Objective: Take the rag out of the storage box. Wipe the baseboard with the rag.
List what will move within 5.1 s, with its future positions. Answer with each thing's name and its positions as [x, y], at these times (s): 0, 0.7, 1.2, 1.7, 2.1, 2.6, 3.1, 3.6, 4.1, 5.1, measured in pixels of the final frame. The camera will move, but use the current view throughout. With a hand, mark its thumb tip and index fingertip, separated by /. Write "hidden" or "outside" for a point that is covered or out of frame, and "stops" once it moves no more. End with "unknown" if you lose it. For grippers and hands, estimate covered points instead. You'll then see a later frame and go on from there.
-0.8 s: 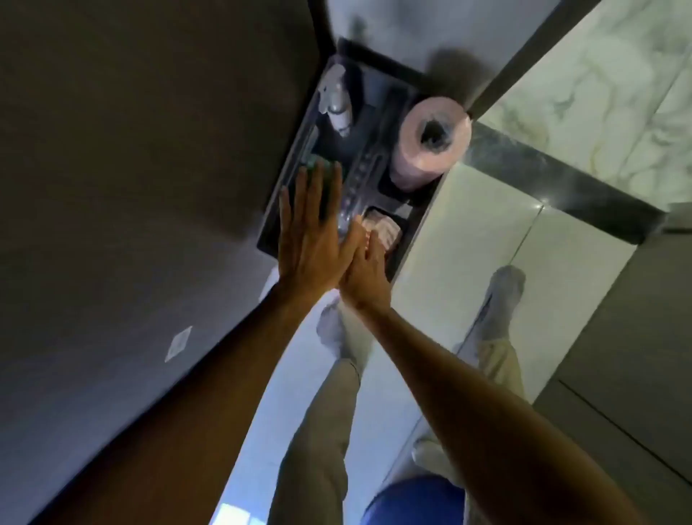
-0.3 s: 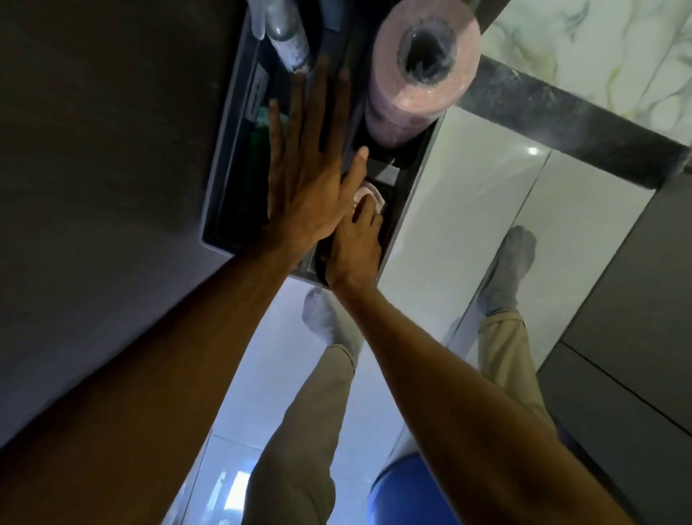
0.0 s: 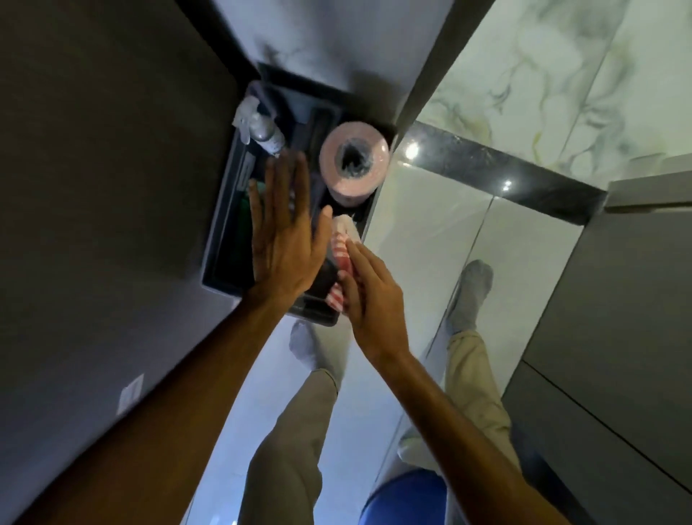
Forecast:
pink and white striped rag: [343, 258] [624, 158] [482, 156] [449, 142] [456, 128] [464, 131] [461, 128] [452, 112] [443, 134] [492, 184]
left hand: [332, 206]/[298, 156] [535, 206]/[502, 190] [439, 204]/[427, 182] [426, 201]/[418, 181] [424, 203]/[419, 180] [425, 202]/[416, 180] [424, 203]/[414, 181] [425, 203]/[414, 182] [425, 202]/[414, 181] [427, 204]/[428, 179]
right hand: [347, 273]/[354, 243] [583, 175]/[587, 161] [460, 175]/[467, 165] [429, 164]/[435, 140] [435, 144]/[449, 120] [443, 143]/[458, 121] [445, 134]/[454, 119] [441, 119]/[446, 99] [424, 156]/[426, 134] [465, 198]/[477, 179]

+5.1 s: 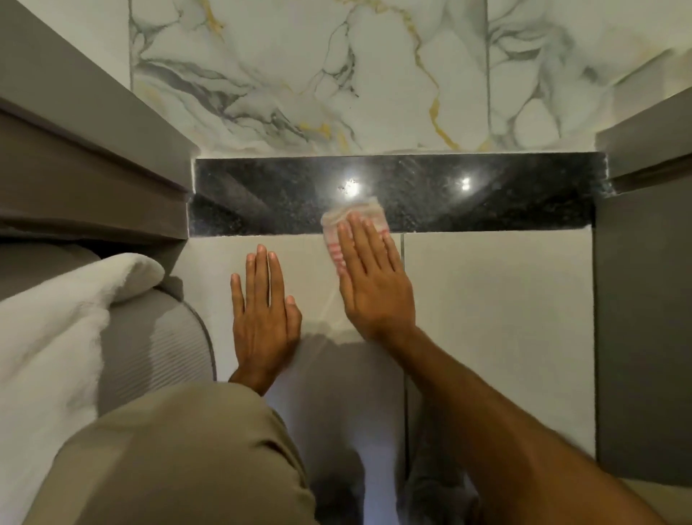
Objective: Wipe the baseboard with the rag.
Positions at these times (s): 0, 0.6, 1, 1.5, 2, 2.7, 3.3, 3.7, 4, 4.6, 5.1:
pink and white striped rag: [356, 232] [388, 229] [382, 190] [472, 184] [534, 186] [506, 162] [437, 191] [429, 171] [359, 239] [280, 231] [235, 228]
left hand: [286, 295]/[265, 252] [313, 279]/[286, 244] [329, 282]/[306, 244] [338, 289]/[318, 242] [337, 288]/[320, 243] [338, 288]/[320, 242] [336, 288]/[321, 242] [339, 285]/[321, 243] [333, 281]/[311, 242] [290, 306]/[260, 275] [274, 318]/[235, 292]
right hand: [340, 264]/[347, 223] [373, 261]/[380, 218] [357, 215]/[378, 175] [438, 194]/[476, 168] [503, 196]/[541, 172] [481, 187]/[504, 149] [424, 215]/[434, 173] [397, 190]/[422, 148] [354, 268]/[347, 225] [283, 267]/[268, 226] [242, 266]/[226, 224]

